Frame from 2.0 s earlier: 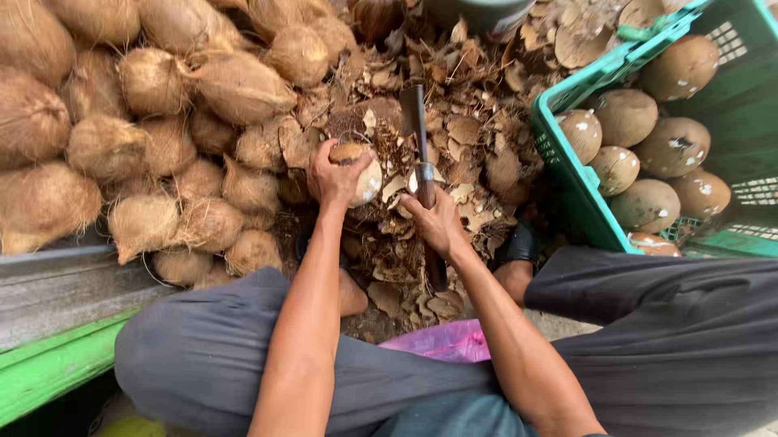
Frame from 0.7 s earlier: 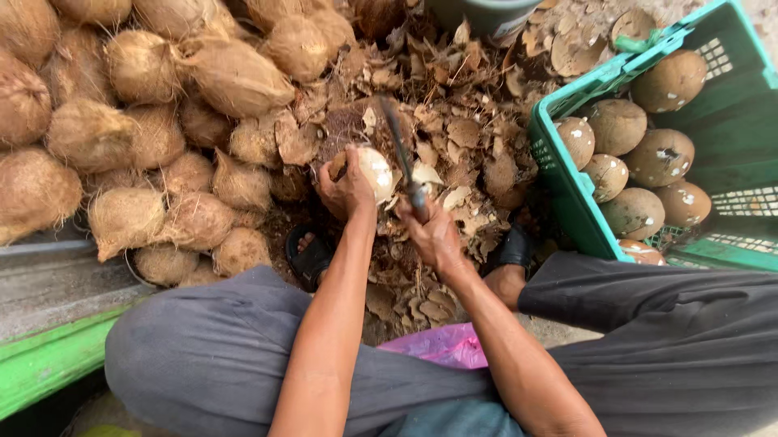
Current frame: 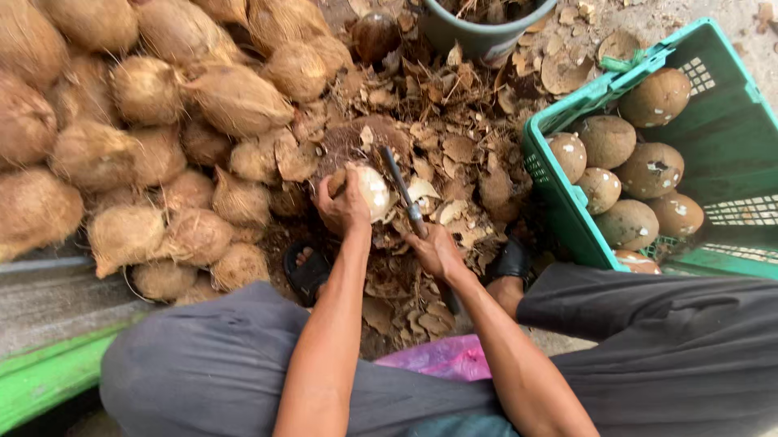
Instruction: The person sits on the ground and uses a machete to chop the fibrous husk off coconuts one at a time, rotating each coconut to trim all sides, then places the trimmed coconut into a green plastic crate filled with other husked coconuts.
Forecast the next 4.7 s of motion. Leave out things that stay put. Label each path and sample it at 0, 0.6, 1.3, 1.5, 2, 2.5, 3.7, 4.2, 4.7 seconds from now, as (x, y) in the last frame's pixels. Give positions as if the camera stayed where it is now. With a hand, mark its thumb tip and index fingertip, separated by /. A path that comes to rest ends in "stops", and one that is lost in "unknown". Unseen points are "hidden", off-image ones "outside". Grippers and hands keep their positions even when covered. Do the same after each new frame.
machete with wooden handle: (413, 211) (411, 210) (403, 205) (424, 189) (407, 200) (395, 212) (421, 194) (451, 181) (409, 217)
left hand: (352, 168)/(334, 176) (349, 166)/(334, 171) (350, 171)/(331, 173) (349, 172)/(331, 173) (352, 173)/(329, 173) (352, 173)/(327, 173) (369, 171)/(315, 154) (349, 164)/(330, 162) (328, 156)/(344, 176)
right hand: (404, 231)/(412, 244) (401, 229)/(405, 234) (395, 227)/(407, 241) (403, 214)/(416, 229) (396, 227)/(407, 236) (383, 236)/(396, 248) (407, 214)/(421, 231) (442, 206)/(449, 217) (409, 231)/(414, 239)

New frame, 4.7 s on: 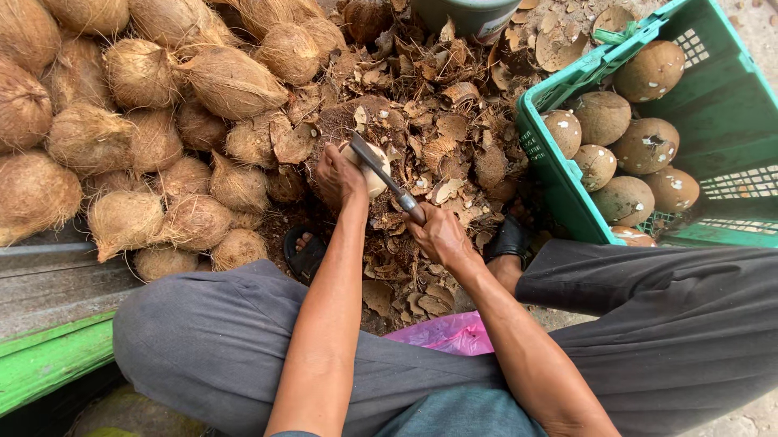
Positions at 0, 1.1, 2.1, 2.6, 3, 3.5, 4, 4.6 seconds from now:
machete with wooden handle: (407, 202) (420, 191) (417, 185) (406, 188) (405, 194) (402, 192) (407, 183) (404, 195)
left hand: (324, 143)/(341, 164) (334, 152)/(345, 157) (359, 156)/(332, 152) (347, 155)/(339, 146) (349, 159)/(337, 147) stops
right hand: (407, 215)/(412, 223) (420, 212)/(421, 223) (411, 207)/(422, 209) (397, 207)/(412, 223) (396, 210)/(409, 223) (394, 210)/(411, 226) (397, 202)/(413, 220) (394, 207)/(404, 224)

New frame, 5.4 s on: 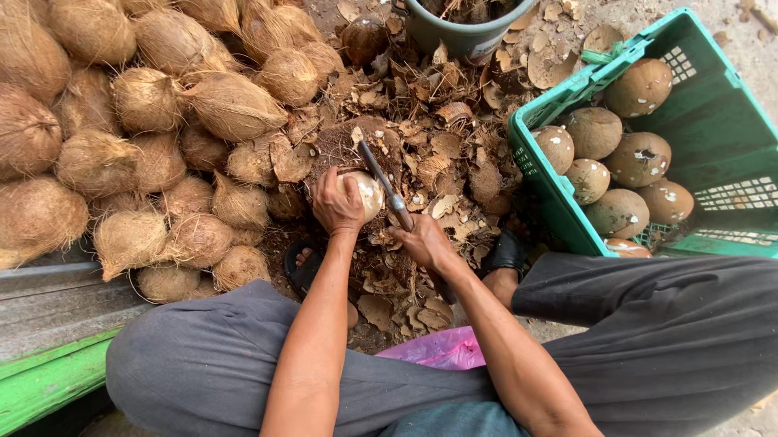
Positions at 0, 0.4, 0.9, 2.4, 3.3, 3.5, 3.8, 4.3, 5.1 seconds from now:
machete with wooden handle: (396, 204) (402, 209) (428, 186) (422, 187) (417, 181) (415, 190) (394, 203) (399, 212) (410, 207)
left hand: (344, 173)/(334, 166) (349, 173)/(338, 169) (343, 164)/(318, 160) (357, 177)/(335, 169) (339, 174)/(324, 171) (359, 179)/(320, 163) (341, 176)/(319, 172) (346, 183)/(327, 179) (353, 187)/(333, 179)
right hand: (391, 228)/(407, 240) (400, 234)/(412, 242) (413, 209)/(429, 225) (401, 211)/(412, 229) (401, 206)/(414, 222) (400, 211)/(415, 227) (386, 224)/(405, 239) (393, 228)/(403, 242) (400, 224)/(412, 239)

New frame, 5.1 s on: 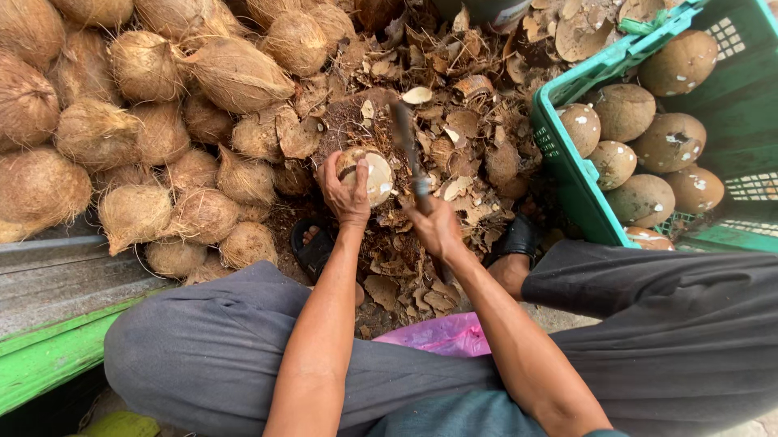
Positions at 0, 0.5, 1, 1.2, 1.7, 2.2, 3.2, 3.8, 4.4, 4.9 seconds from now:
machete with wooden handle: (419, 186) (408, 190) (419, 174) (433, 166) (414, 182) (408, 195) (435, 175) (412, 183) (416, 174) (421, 182)
left hand: (361, 164)/(341, 154) (359, 162)/(338, 151) (360, 157)/(338, 150) (358, 152)/(336, 156) (358, 150)/(336, 156) (359, 144)/(340, 158) (365, 148)/(348, 144) (348, 139)/(332, 155) (350, 140)/(325, 156) (348, 142)/(332, 158)
right hand: (409, 204)/(421, 219) (403, 218)/(415, 224) (403, 205)/(415, 213) (417, 193)/(430, 206) (407, 210)/(422, 222) (410, 208)/(417, 223) (421, 201)/(439, 216) (400, 206)/(419, 222) (404, 198)/(417, 216) (403, 202)/(414, 215)

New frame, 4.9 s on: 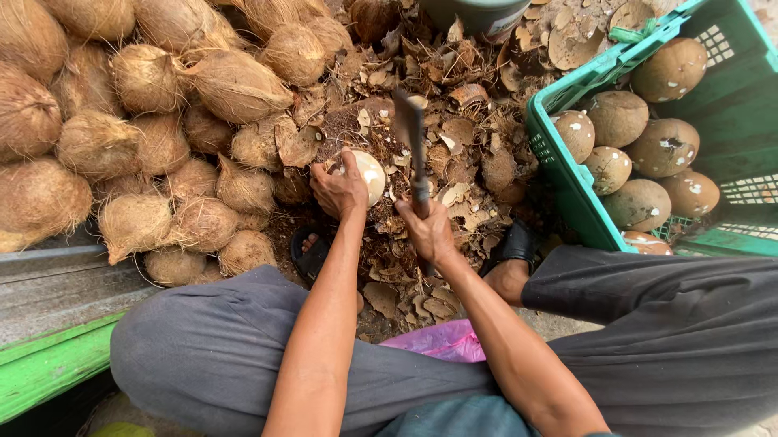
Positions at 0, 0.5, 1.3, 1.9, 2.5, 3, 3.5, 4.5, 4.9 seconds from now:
machete with wooden handle: (419, 189) (402, 192) (420, 182) (406, 198) (401, 200) (411, 184) (406, 190) (416, 179) (402, 202)
left hand: (346, 151)/(331, 167) (350, 150)/(326, 161) (354, 149)/(347, 159) stops
right hand: (401, 209)/(413, 222) (393, 220)/(411, 229) (406, 202)/(429, 220) (401, 210)/(418, 229) (395, 215)/(411, 232) (405, 209)/(414, 223) (405, 209)/(407, 222) (406, 204)/(424, 215) (402, 213)/(412, 227)

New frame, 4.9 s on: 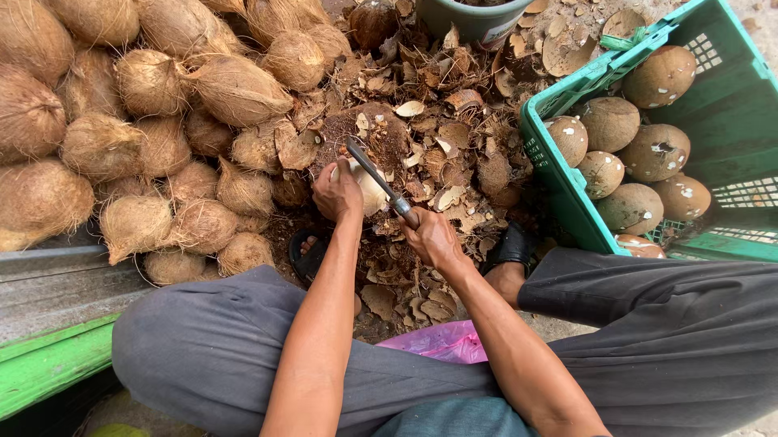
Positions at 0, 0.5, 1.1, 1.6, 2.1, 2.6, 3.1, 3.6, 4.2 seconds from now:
machete with wooden handle: (400, 205) (406, 202) (402, 200) (415, 189) (406, 197) (407, 195) (408, 191) (412, 193) (405, 192)
left hand: (342, 159)/(343, 168) (353, 157)/(341, 165) (365, 169)/(326, 159) (347, 159)/(322, 154) (359, 160)/(329, 156) (352, 160)/(340, 155) (350, 167)/(341, 160) (349, 165)/(340, 158) (340, 150)/(325, 163)

